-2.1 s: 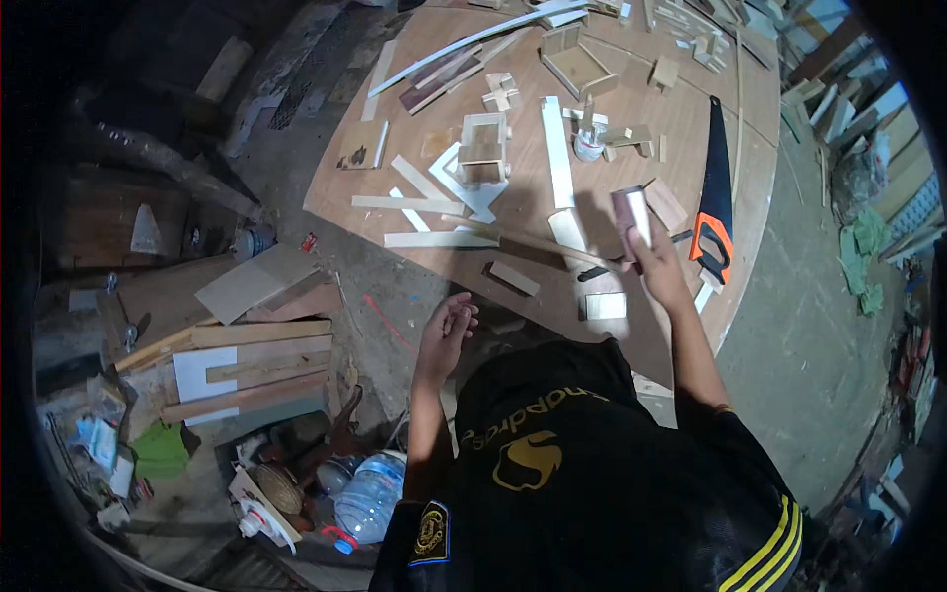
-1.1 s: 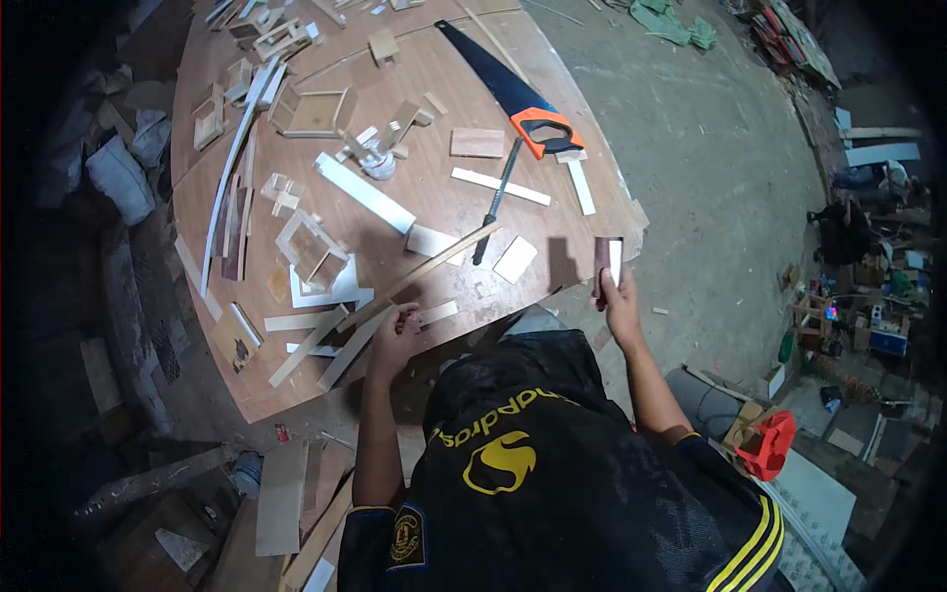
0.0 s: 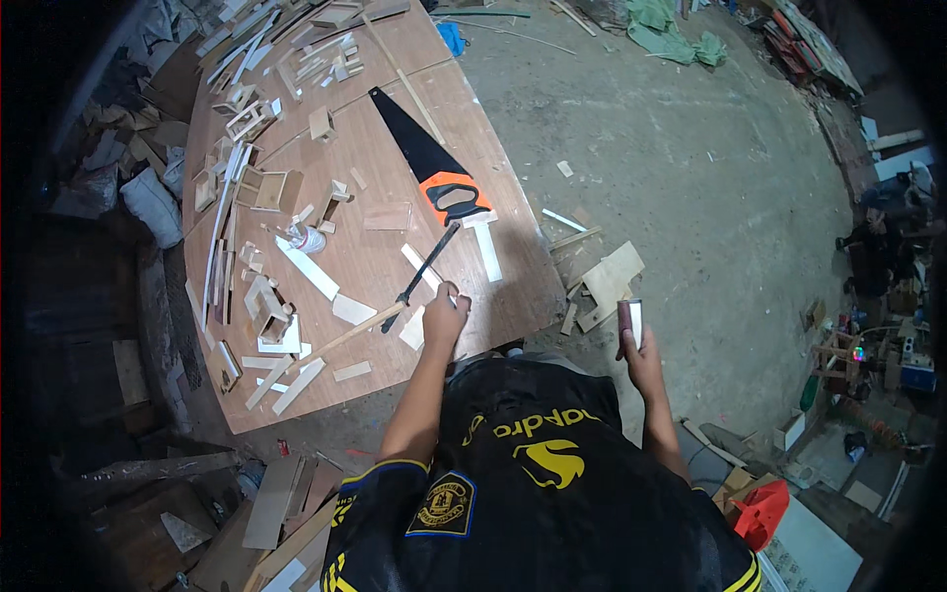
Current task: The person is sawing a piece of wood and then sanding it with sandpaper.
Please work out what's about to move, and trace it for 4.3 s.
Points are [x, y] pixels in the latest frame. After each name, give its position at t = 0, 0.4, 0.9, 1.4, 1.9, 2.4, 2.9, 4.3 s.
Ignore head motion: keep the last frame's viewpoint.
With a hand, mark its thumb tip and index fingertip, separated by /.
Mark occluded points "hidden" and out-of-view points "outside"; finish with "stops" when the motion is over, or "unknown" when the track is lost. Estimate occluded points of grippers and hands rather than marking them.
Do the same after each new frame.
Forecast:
sanding block with dark red sandpaper: [630, 323] [614, 287] [597, 301] [611, 305] [618, 301] [616, 302] [609, 296] [603, 298]
white-faced wood strip: [431, 277] [410, 287] [442, 281] [443, 278] [458, 274] [468, 272] stops
left hand: [464, 298]/[454, 295] [440, 298]/[431, 298] [467, 313]/[462, 305] [467, 298]/[445, 275] [471, 282]/[446, 259] stops
right hand: [627, 330]/[625, 330] [612, 296]/[611, 297] [597, 308]/[595, 307] [608, 312]/[605, 307] [615, 308]/[614, 300] [616, 310]/[616, 309] [608, 307]/[607, 305] [604, 307]/[604, 306]

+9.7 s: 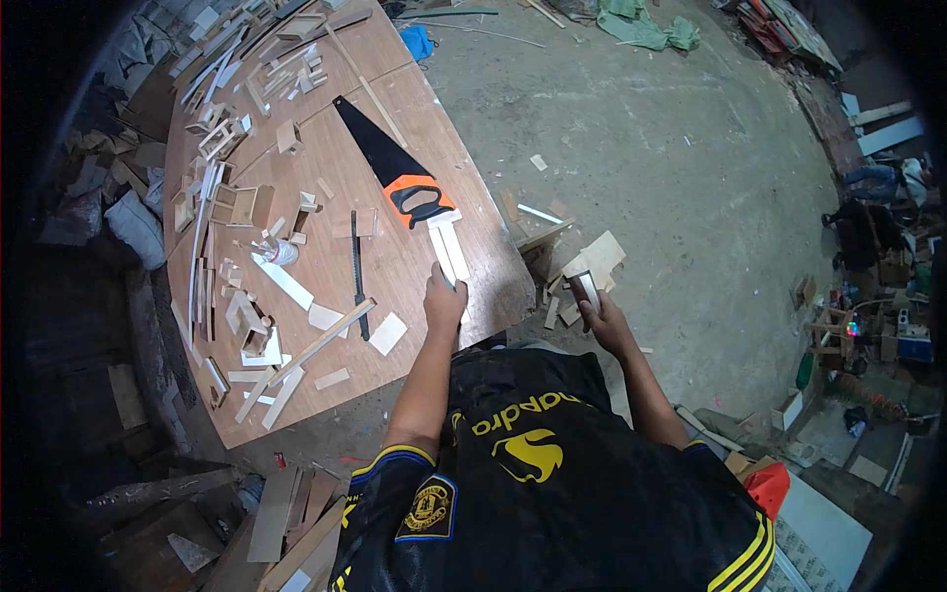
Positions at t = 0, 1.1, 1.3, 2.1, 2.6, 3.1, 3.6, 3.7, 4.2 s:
sanding block with dark red sandpaper: [584, 292] [486, 295] [447, 292] [395, 279] stops
white-faced wood strip: [447, 272] [391, 335] [367, 355] [279, 374] [273, 301] [286, 325] [318, 325] [332, 335] [386, 350]
left hand: [459, 282]/[436, 262] [391, 348]/[386, 339] [370, 371]/[363, 362] [290, 388]/[287, 378] [304, 324]/[297, 315] [307, 328]/[305, 314] [320, 336]/[309, 331] [332, 346]/[308, 336] [396, 362]/[386, 341]
right hand: [582, 303]/[585, 300] [490, 307]/[500, 296] [451, 302]/[461, 287] [329, 348]/[323, 324] [317, 346]/[306, 323] [326, 345]/[313, 324] [350, 342]/[340, 318] [372, 350]/[360, 326] [410, 360]/[396, 338]

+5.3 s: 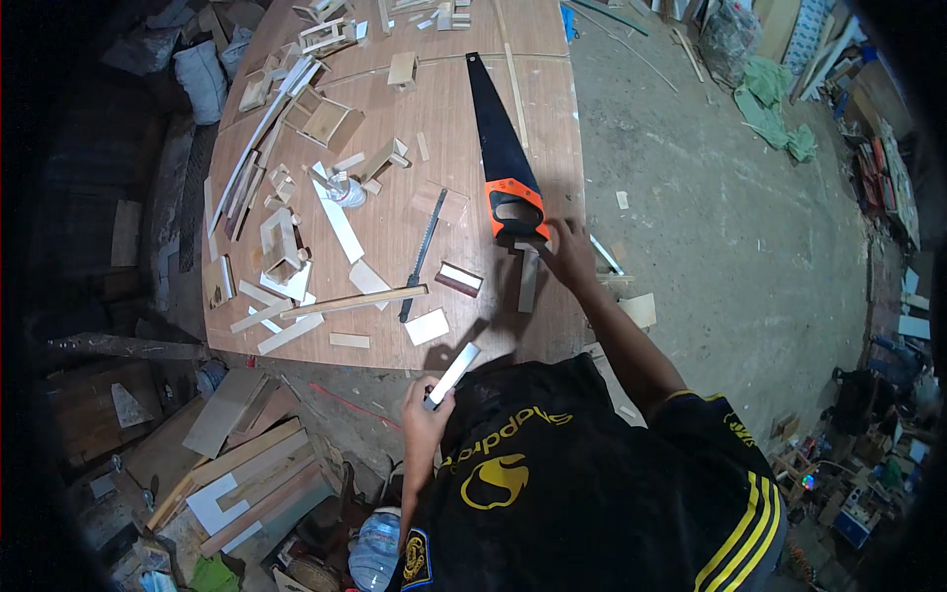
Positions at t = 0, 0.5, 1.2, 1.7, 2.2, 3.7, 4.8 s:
white-faced wood strip: [451, 376] [429, 379] [513, 344] [569, 344] [588, 338] stops
hand saw with orange handle: [505, 160] [502, 159] [626, 161] [665, 341] [613, 365] [614, 364] [615, 356]
left hand: [448, 392]/[437, 386] [427, 398]/[415, 390] [503, 355]/[500, 337] [566, 353]/[568, 338] [577, 345]/[580, 333] [567, 343]/[568, 329] [570, 343]/[572, 328]
right hand: [535, 248]/[545, 225] [510, 235]/[513, 215] [646, 227]/[650, 221] [662, 394]/[665, 392] [614, 414]/[617, 412] [601, 402]/[609, 401] [599, 398]/[608, 394]

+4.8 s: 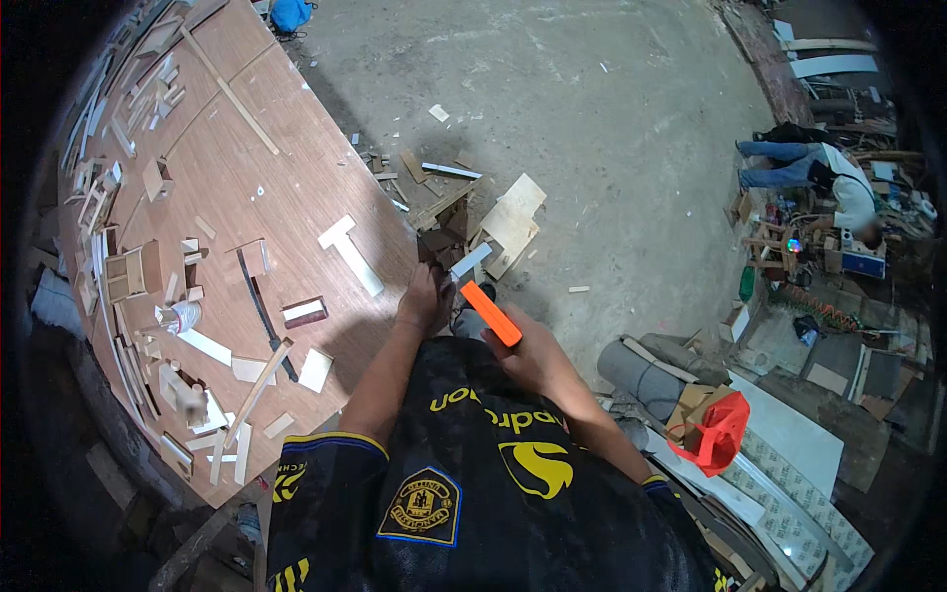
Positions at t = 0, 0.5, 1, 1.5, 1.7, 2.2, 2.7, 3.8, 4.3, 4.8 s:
hand saw with orange handle: [463, 287] [466, 291] [467, 301] [488, 324] [503, 346] [544, 382] [541, 374] [517, 352] [522, 351] [512, 311]
right hand: [487, 334]/[497, 321] [492, 340]/[499, 325] [492, 348]/[498, 338] [519, 387]/[528, 380] [539, 417]/[548, 408] [577, 456]/[587, 442] [581, 449]/[593, 441] [545, 438]/[554, 424] [550, 416]/[559, 412] [542, 374]/[552, 371]

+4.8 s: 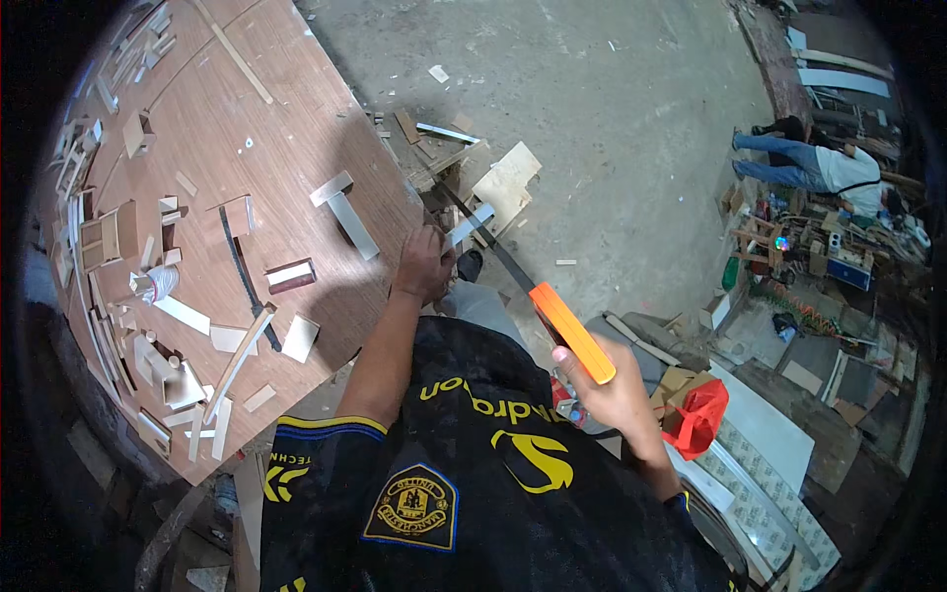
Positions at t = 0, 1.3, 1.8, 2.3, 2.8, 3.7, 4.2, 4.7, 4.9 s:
hand saw with orange handle: [527, 284] [515, 299] [502, 291] [533, 320] [489, 279] [487, 275] [511, 298] [488, 263] [489, 262]
right hand: [557, 353]/[564, 349] [546, 361]/[558, 363] [531, 353]/[544, 357] [561, 383]/[572, 381] [522, 351]/[530, 349] [518, 343]/[524, 339] [534, 359]/[542, 353] [515, 319]/[528, 320] [513, 316]/[529, 314]

